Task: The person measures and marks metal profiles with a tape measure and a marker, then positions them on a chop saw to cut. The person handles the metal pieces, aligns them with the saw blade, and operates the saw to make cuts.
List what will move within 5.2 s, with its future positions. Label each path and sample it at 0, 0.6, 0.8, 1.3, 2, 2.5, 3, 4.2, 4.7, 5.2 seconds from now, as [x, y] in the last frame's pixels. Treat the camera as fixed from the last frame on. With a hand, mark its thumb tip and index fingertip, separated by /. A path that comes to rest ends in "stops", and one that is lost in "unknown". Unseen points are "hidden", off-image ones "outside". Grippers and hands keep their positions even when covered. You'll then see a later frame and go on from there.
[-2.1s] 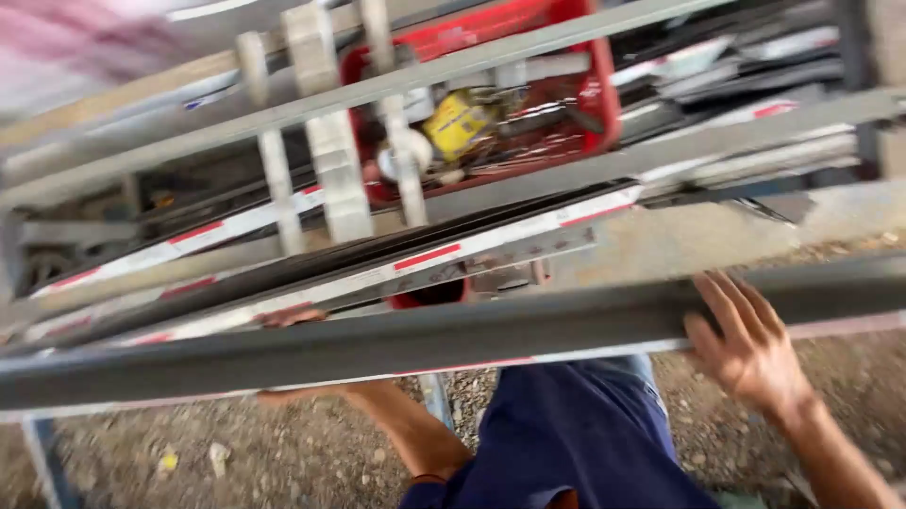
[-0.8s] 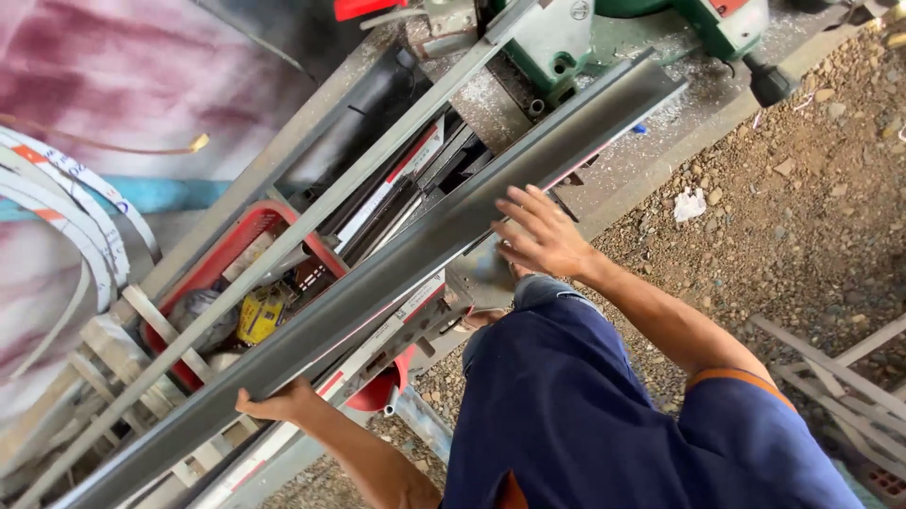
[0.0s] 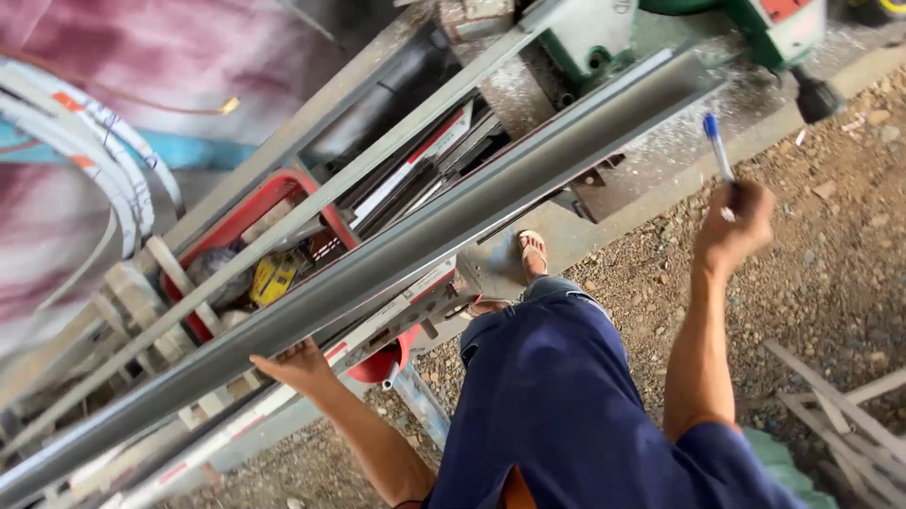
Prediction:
grey metal profile with red-and-white film: [347, 283] [387, 263] [387, 263] [387, 263] [387, 263] [387, 263] [301, 312] [298, 310] [306, 305] [312, 299]
blue and white marker pen: [719, 153] [537, 287] [557, 296] outside outside [822, 268] [434, 235] [440, 225] [466, 203] [508, 187]
blue pen cap: hidden [500, 315] [519, 323] [482, 339] [660, 345] hidden hidden hidden hidden hidden
left hand: [249, 358]/[257, 345] [504, 318]/[500, 313] [519, 324]/[518, 340] [482, 324]/[486, 348] [655, 322]/[667, 329] [516, 328]/[505, 320] [425, 268]/[378, 226] stops
right hand: [728, 179]/[729, 177] [526, 283]/[527, 286] [529, 304]/[533, 316] outside/[905, 419] outside [724, 245]/[716, 246] [452, 216]/[464, 213] [465, 207]/[470, 211] [480, 194]/[490, 195] [512, 180]/[521, 183]

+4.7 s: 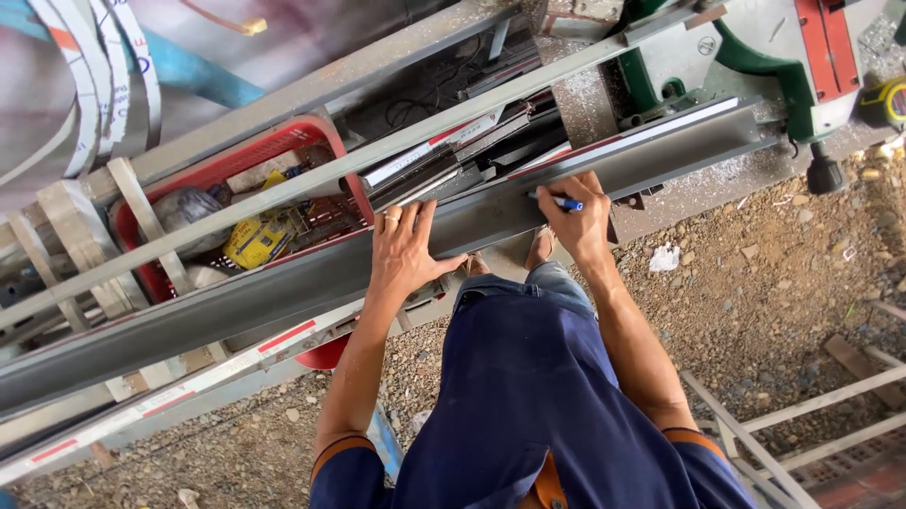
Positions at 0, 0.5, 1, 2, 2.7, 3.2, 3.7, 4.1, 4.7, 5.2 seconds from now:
grey metal profile with red-and-white film: [326, 280] [334, 274] [335, 274] [340, 270] [331, 208] [337, 194] [328, 191] stops
grey metal profile with red-and-white film: hidden hidden hidden hidden [340, 275] [340, 275] [340, 275] [322, 277] [313, 279] [314, 283]
blue and white marker pen: [558, 201] [589, 194] [593, 192] [621, 197] [618, 125] [588, 109] [574, 92] [563, 245] [535, 228] [542, 226]
left hand: [466, 255]/[432, 201] [467, 256]/[434, 201] [470, 254]/[437, 201] [300, 311]/[280, 316] [227, 272]/[193, 254] [227, 238]/[201, 218] [249, 209]/[238, 200] [411, 266]/[378, 226] stops
right hand: [538, 195]/[549, 198] [571, 188]/[579, 193] [576, 183]/[585, 190] [593, 211]/[601, 191] [576, 148]/[590, 103] [551, 124]/[566, 90] [544, 104]/[555, 75] [558, 235]/[542, 220] [516, 217]/[523, 221] [527, 212]/[532, 218]

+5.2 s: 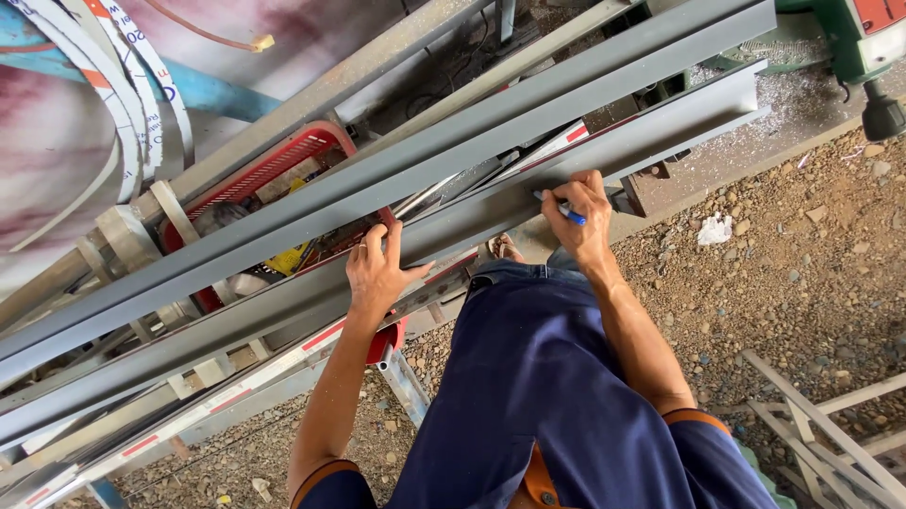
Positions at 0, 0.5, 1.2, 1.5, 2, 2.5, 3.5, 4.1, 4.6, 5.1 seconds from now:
grey metal profile with red-and-white film: [340, 283] [332, 289] [342, 274] [344, 272] [346, 271] [348, 276] [385, 388] [359, 381] [286, 337] [278, 347]
blue and white marker pen: [562, 208] [561, 204] [600, 185] [611, 184] [621, 177] [611, 178] hidden [504, 327] [398, 279] [404, 308]
left hand: [432, 258]/[396, 226] [433, 257]/[396, 226] [436, 258]/[398, 225] [435, 256]/[397, 224] [434, 256]/[396, 225] [360, 303]/[328, 280] [334, 501]/[344, 465] [306, 410]/[323, 426] [236, 359]/[249, 391] [274, 380]/[283, 378]
right hand: [544, 195]/[550, 200] [544, 190]/[552, 197] [586, 171]/[595, 180] [598, 167]/[606, 177] [609, 158]/[616, 169] [581, 196]/[584, 168] [621, 315]/[633, 298] [507, 362]/[481, 331] [407, 303]/[380, 277] [406, 327]/[390, 303]

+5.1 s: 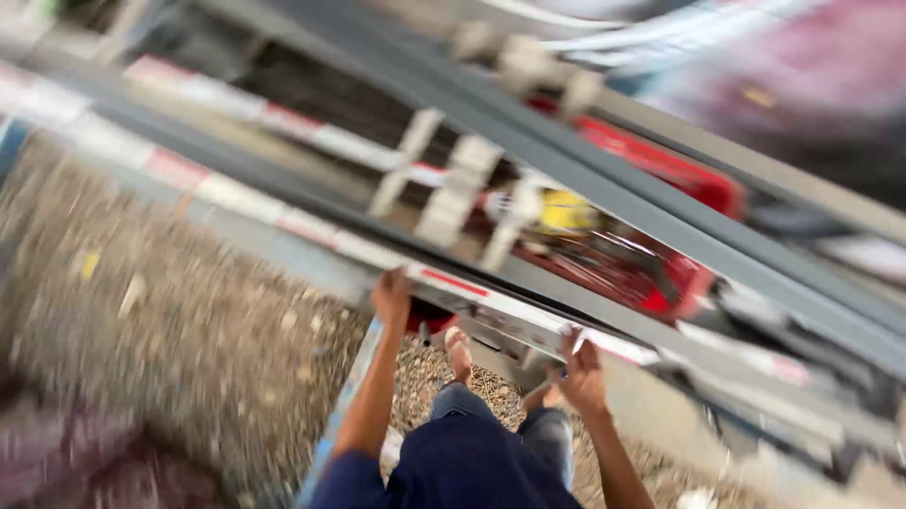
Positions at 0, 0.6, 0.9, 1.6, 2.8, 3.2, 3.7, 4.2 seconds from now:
grey metal profile with red-and-white film: [481, 113] [556, 158] [543, 210] [294, 272] hidden hidden hidden hidden
blue and white marker pen: [573, 346] outside [807, 356] [559, 386] [539, 377] outside outside outside
left hand: [398, 272]/[399, 277] [582, 209]/[619, 153] [558, 239]/[604, 190] [292, 289]/[299, 243] [456, 348]/[460, 339] outside outside outside
right hand: [549, 359]/[571, 332] [899, 388]/outside [858, 504]/outside [512, 400]/[535, 366] [514, 382]/[531, 356] outside outside outside

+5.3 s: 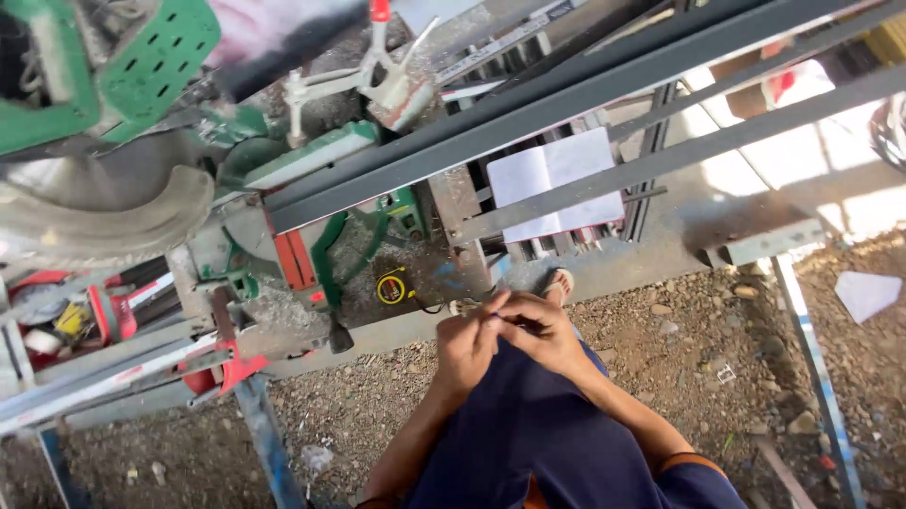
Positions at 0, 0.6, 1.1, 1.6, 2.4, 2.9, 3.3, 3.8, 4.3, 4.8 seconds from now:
long dark grey metal profile: [623, 73] [623, 73] [623, 73] [623, 73] [666, 91] [782, 232] [790, 362] [706, 452] [687, 467] [706, 409]
blue and white marker pen: [512, 321] [592, 331] [575, 403] [559, 470] stops
blue pen cap: [491, 320] [512, 362] hidden hidden hidden hidden hidden hidden hidden hidden
left hand: [493, 310]/[506, 290] outside [504, 449]/[488, 451] [605, 132]/[607, 36] [581, 182]/[567, 123] [642, 360]/[630, 300] [592, 446]/[576, 404] [557, 488]/[526, 459] [537, 507]/[505, 487] [551, 448]/[527, 439]
right hand: [493, 325]/[493, 321] [569, 316]/[570, 330] [521, 452]/[516, 436] [623, 445]/[613, 404] [666, 344]/[658, 329] outside outside outside/[905, 441] outside/[863, 459] outside

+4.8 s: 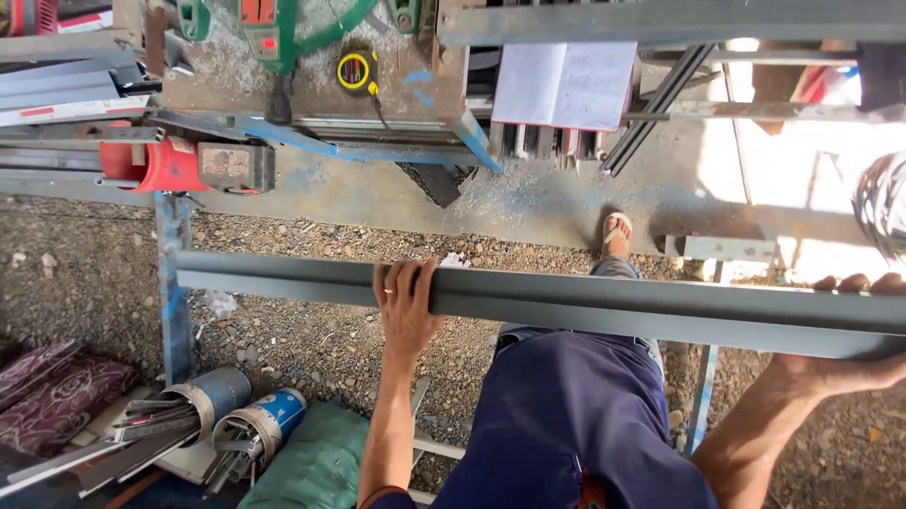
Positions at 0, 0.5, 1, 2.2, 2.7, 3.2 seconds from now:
long dark grey metal profile: [609, 304] [541, 243] [404, 310] [219, 220] outside [118, 13]
left hand: [449, 288]/[429, 260] [421, 281]/[445, 233] [237, 318]/[233, 310] [71, 223]/[84, 206] outside [14, 38]/[18, 30]
right hand: outside [731, 249]/[688, 184] [633, 314]/[621, 247] [572, 193]/[569, 200] unknown

